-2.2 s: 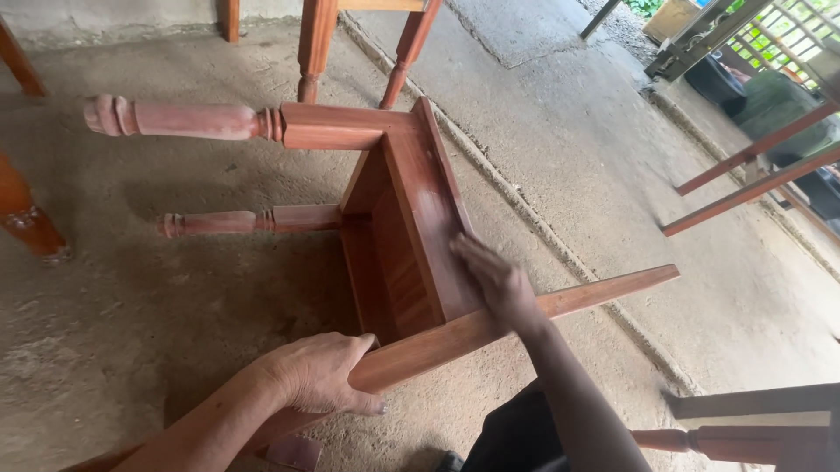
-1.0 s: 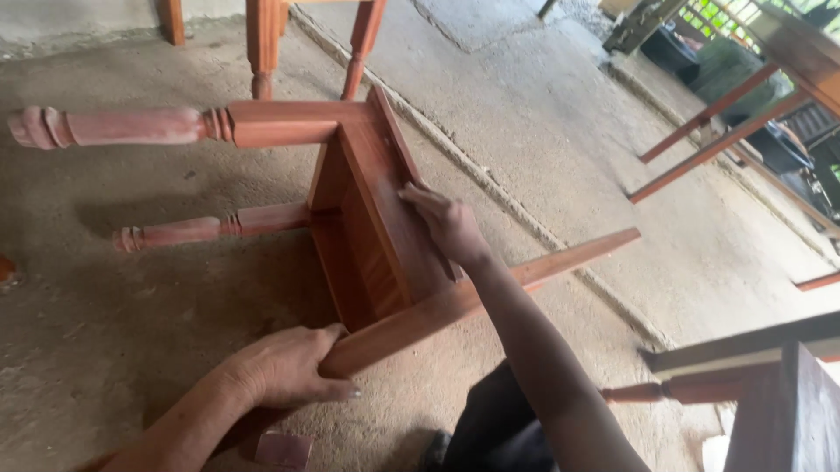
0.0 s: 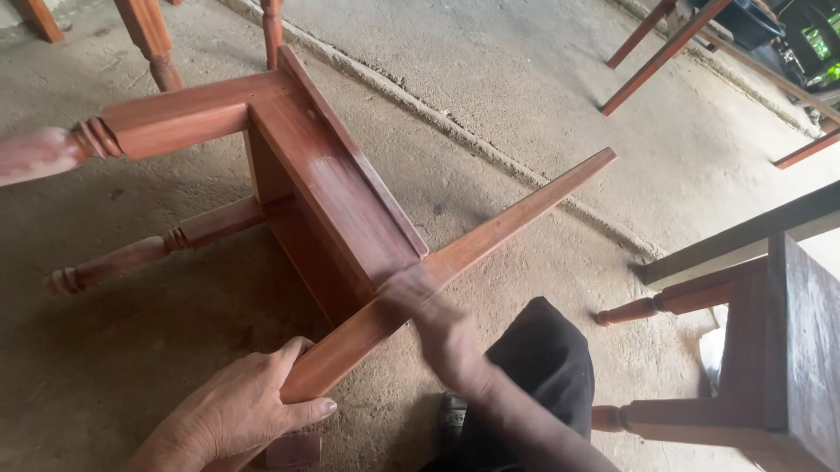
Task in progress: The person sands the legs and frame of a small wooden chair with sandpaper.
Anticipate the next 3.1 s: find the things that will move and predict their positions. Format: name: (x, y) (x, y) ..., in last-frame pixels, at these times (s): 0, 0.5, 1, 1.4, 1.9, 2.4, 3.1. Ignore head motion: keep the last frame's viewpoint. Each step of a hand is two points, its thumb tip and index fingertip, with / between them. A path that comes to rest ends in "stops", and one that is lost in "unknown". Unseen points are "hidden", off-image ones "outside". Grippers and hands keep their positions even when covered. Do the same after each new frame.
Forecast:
folded piece of sandpaper: (398, 285) (407, 281) (443, 260) (419, 277) (431, 274) (412, 239) (409, 244)
left hand: (336, 407)/(297, 359) (327, 406)/(292, 355) (327, 409)/(292, 348) (329, 406)/(291, 347) (333, 407)/(298, 357) (333, 407)/(288, 343) (327, 402)/(288, 343)
right hand: (411, 309)/(383, 297) (421, 298)/(396, 295) (461, 273)/(432, 261) (432, 293)/(409, 290) (432, 301)/(417, 286) (432, 244)/(419, 225) (413, 255)/(403, 238)

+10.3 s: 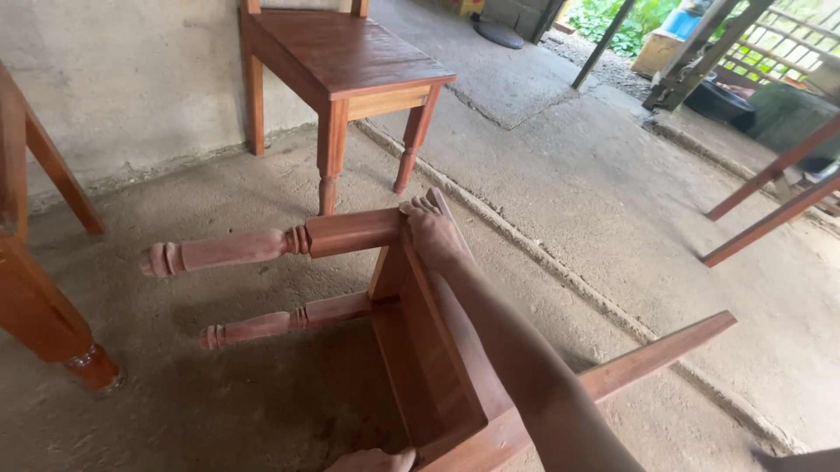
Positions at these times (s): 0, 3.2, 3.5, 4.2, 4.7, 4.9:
folded piece of sandpaper: (412, 208) (430, 189) (427, 186) (473, 283) (478, 297) (455, 251)
right hand: (408, 223)/(405, 209) (430, 206)/(424, 199) (428, 198)/(420, 195) (478, 300)/(464, 278) (489, 307)/(470, 288) (459, 263)/(445, 247)

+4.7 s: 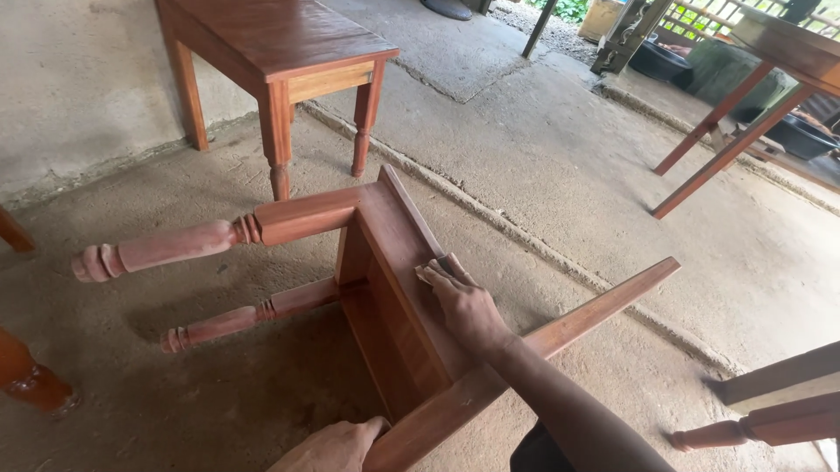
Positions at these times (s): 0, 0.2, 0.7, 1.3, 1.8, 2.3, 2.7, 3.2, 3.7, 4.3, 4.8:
folded piece of sandpaper: (432, 271) (406, 228) (425, 266) (419, 288) (451, 332) (459, 350) (431, 273) (434, 271) (434, 295) (406, 249) (414, 258)
left hand: outside/(371, 438) outside/(375, 443) outside/(370, 455) outside/(373, 428) outside/(366, 429) outside/(367, 435) outside/(380, 442) outside/(378, 445) outside/(364, 423) (389, 470)/(364, 425) unknown
right hand: (443, 280)/(422, 264) (411, 240)/(396, 226) (434, 278)/(415, 268) (425, 311)/(406, 290) (448, 352)/(445, 334) (483, 368)/(452, 351) (440, 288)/(424, 275) (460, 288)/(426, 272) (450, 316)/(426, 293) (433, 267)/(398, 240) (427, 268)/(404, 248)

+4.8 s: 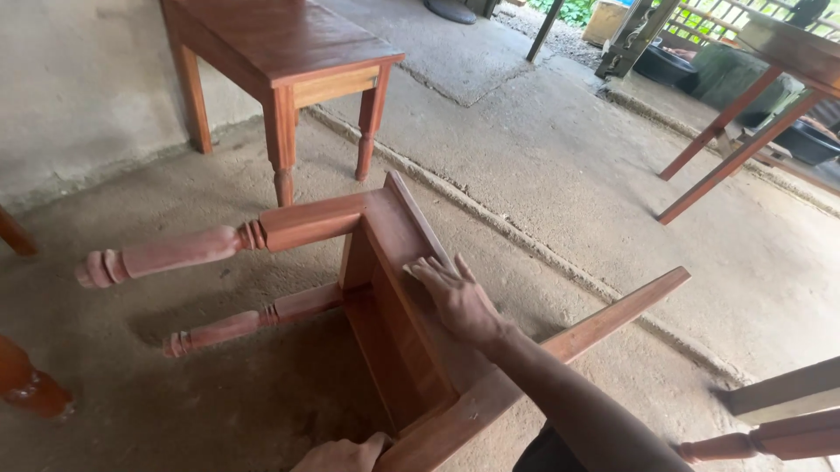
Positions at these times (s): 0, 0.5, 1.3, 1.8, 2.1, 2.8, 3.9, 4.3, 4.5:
folded piece of sandpaper: (419, 269) (403, 248) (460, 378) (393, 264) (421, 292) (382, 224) (403, 254) (456, 411) (446, 385)
right hand: (432, 278)/(409, 258) (421, 264)/(396, 247) (492, 334)/(475, 318) (479, 321)/(485, 284) (482, 321)/(489, 281) (482, 325)/(489, 277) (480, 323)/(492, 280) stops

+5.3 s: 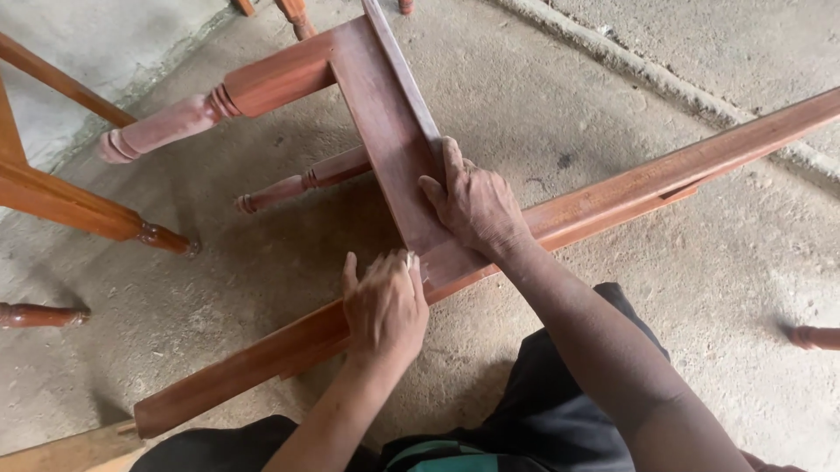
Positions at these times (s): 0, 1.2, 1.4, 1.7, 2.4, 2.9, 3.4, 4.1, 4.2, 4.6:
folded piece of sandpaper: (407, 262) (379, 155) (402, 215) (417, 264) (262, 359) (221, 352) (111, 452) (194, 410) (209, 400) (166, 417)
left hand: (410, 256)/(412, 264) (381, 157)/(369, 147) (404, 210)/(384, 186) (401, 272)/(403, 243) (246, 372)/(276, 342) (109, 375)/(112, 325) (155, 378)/(181, 355) (143, 366)/(205, 347) (150, 361)/(210, 343) (170, 365)/(211, 349)
right hand: (422, 179)/(448, 138) (420, 180)/(446, 140) (421, 179)/(444, 143) (422, 184)/(442, 150) (348, 236)/(352, 196) (248, 351)/(217, 333) (158, 455)/(106, 457) (225, 407)/(175, 432) (235, 406)/(188, 427) (205, 432)/(162, 435)

